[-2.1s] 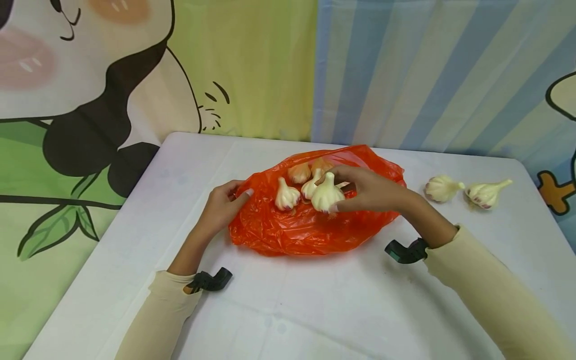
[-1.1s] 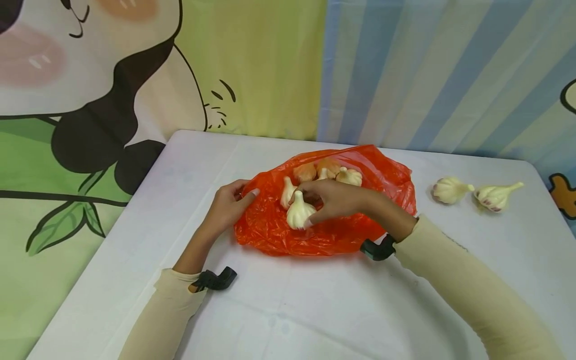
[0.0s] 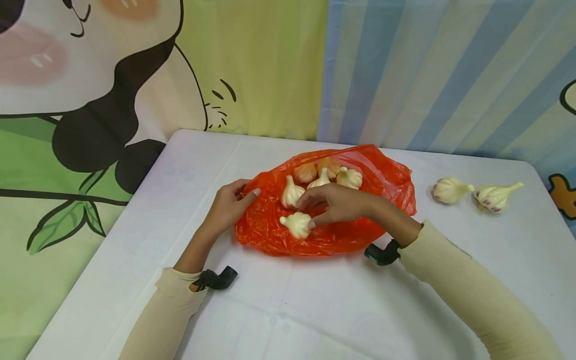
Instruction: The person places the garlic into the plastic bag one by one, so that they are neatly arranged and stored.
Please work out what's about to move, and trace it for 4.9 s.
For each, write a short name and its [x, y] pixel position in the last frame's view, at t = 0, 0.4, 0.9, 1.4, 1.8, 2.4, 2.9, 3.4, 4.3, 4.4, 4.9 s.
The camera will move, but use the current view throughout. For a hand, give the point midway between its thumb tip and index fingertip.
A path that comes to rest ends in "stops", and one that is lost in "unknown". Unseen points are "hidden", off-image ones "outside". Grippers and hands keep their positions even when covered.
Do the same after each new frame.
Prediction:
right hand: [302, 218] [309, 214] [326, 212] [351, 214] [390, 219] [431, 219] [465, 205] [466, 199] [447, 182] stops

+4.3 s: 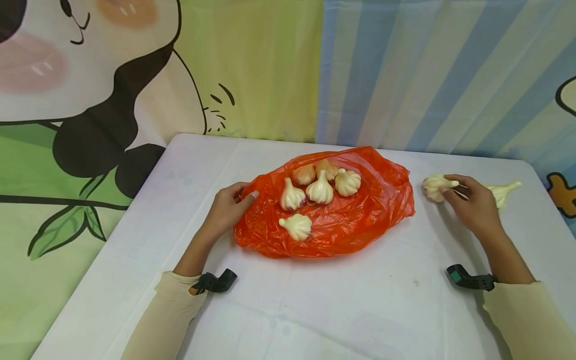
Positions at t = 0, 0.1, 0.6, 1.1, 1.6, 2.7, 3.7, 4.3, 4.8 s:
white garlic bulb: [437, 188] [436, 188] [437, 190] [438, 183] [436, 175] [381, 194] [336, 218] [327, 221] [328, 218]
right hand: [445, 182] [444, 182] [446, 184] [447, 176] [445, 165] [384, 186] [333, 211] [323, 215] [328, 208]

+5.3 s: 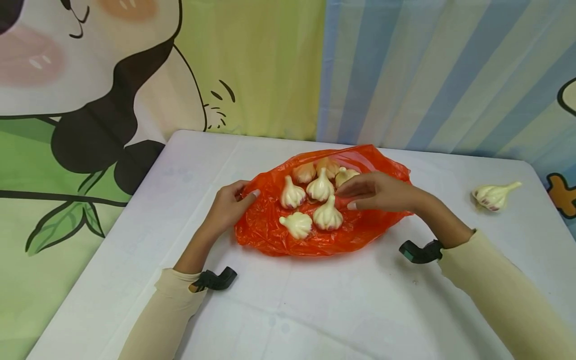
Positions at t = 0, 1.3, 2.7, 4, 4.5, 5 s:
white garlic bulb: [492, 197] [492, 197] [492, 197] [491, 197] [488, 197] [473, 192]
right hand: [342, 200] [409, 198] [498, 209] [505, 189] [500, 190] unknown

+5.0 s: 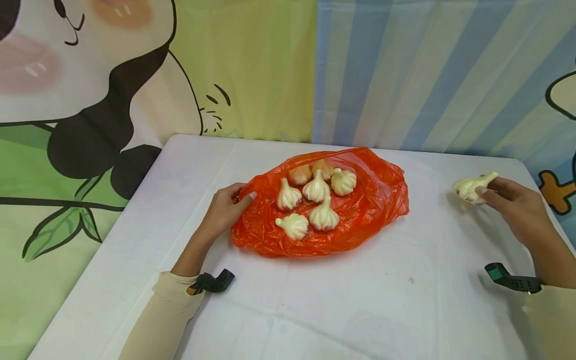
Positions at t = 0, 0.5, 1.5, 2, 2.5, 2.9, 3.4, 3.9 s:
white garlic bulb: [464, 190] [450, 185] [396, 190] [374, 194] [351, 197] [343, 202] stops

